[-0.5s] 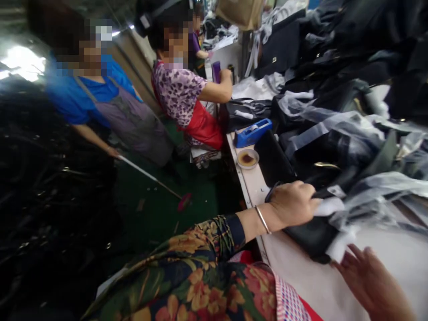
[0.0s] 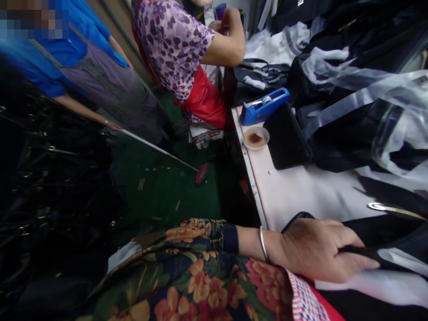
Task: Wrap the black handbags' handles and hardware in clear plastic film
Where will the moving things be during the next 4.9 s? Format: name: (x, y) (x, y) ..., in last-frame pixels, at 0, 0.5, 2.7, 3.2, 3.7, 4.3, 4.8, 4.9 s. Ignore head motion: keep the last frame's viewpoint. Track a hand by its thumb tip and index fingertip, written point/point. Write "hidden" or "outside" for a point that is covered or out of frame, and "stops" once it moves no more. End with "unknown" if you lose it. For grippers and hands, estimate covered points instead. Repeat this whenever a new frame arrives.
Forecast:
black handbag with film-wrapped straps: (378, 263) (331, 289) (323, 281) (318, 252) (322, 259) (319, 261) (320, 252) (321, 253)
left hand: (389, 271)/(372, 260) (315, 232)/(307, 235) outside/(423, 285) (359, 245)/(360, 241) (359, 241)/(361, 234) (354, 234)/(354, 235) (357, 241)/(355, 233) (358, 241)/(355, 233)

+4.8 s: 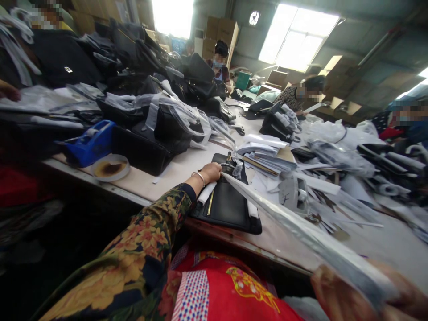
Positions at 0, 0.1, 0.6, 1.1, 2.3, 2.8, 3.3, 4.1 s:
black handbag with film-wrapped straps: (226, 200) (227, 199) (225, 203) (227, 206) (235, 209) (228, 208) (224, 206) (221, 207)
left hand: (223, 175)/(220, 173) (223, 175)/(220, 173) (225, 178)/(227, 171) (243, 148)/(239, 156) (228, 182)/(223, 194) (89, 243)/(123, 251) (115, 132)/(142, 150) unknown

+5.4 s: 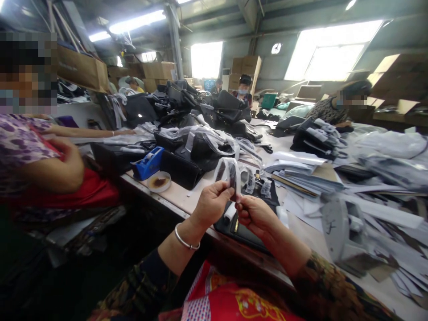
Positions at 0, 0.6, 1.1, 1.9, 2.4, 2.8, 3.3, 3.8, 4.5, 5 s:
black handbag with film-wrapped straps: (253, 217) (254, 215) (253, 214) (254, 213) (252, 213) (253, 210) (254, 204) (249, 202) (256, 204) (253, 203)
left hand: (235, 190)/(238, 194) (237, 202)/(233, 203) (233, 208)/(233, 213) (233, 210)/(233, 218) (233, 226)/(232, 236) (233, 217)/(232, 223) (234, 215)/(229, 228) (237, 220)/(235, 230) (251, 213)/(245, 222) (247, 227)/(247, 229)
right hand: (234, 196)/(237, 202) (239, 205)/(237, 208) (237, 205)/(234, 211) (234, 218)/(231, 224) (229, 223)/(231, 229) (235, 225)/(235, 233) (235, 223)/(232, 227) (244, 208)/(246, 229) (246, 226)/(242, 232) (247, 211)/(253, 222)

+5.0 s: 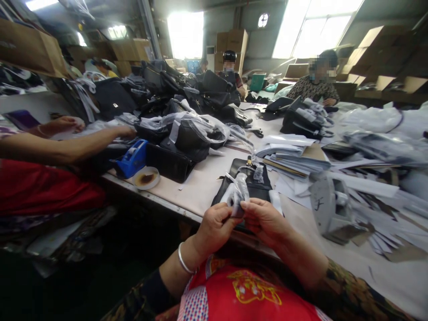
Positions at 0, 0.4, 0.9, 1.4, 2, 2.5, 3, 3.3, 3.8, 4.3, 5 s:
black handbag with film-wrapped straps: (246, 192) (250, 195) (248, 197) (248, 197) (246, 203) (249, 210) (250, 209) (250, 207) (247, 209) (247, 211) (249, 205)
left hand: (242, 217)/(242, 218) (240, 196)/(235, 201) (246, 205)/(239, 211) (249, 185)/(243, 194) (244, 189)/(241, 199) (244, 183)/(236, 192) (241, 173)/(233, 178) (240, 174)/(231, 182) (241, 186)/(235, 196) (232, 196)/(224, 200) (239, 206)/(234, 195)
right hand: (241, 202)/(247, 211) (238, 209)/(237, 214) (238, 193)/(244, 201) (238, 199)/(239, 205) (238, 185)/(243, 190) (247, 187)/(246, 192) (242, 177)/(239, 178) (246, 172)/(246, 178) (238, 179)/(242, 182) (241, 183)/(248, 186) (238, 200)/(241, 201)

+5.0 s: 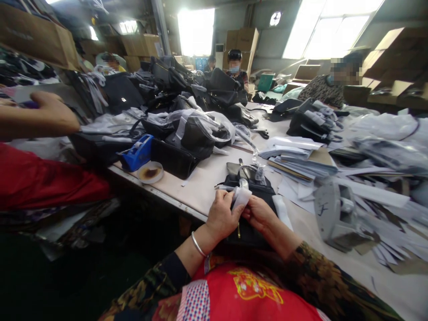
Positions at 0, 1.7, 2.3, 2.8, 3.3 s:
black handbag with film-wrapped straps: (251, 205) (255, 197) (258, 205) stops
right hand: (240, 200)/(243, 201) (241, 195)/(244, 200) (300, 227)/(289, 216) (394, 243)/(381, 234) (355, 231)/(354, 237)

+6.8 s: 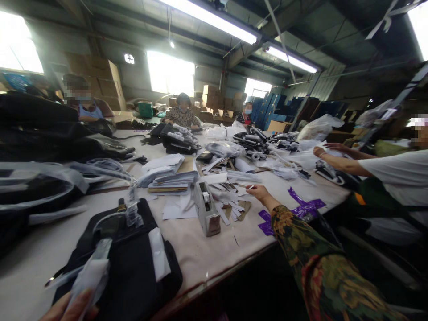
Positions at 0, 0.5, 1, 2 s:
brown cardboard strip: (242, 191) (252, 175) (225, 178) (188, 241)
right hand: (246, 188)/(248, 188) (260, 172)/(258, 176) (232, 182)/(234, 183) (181, 236)/(185, 239)

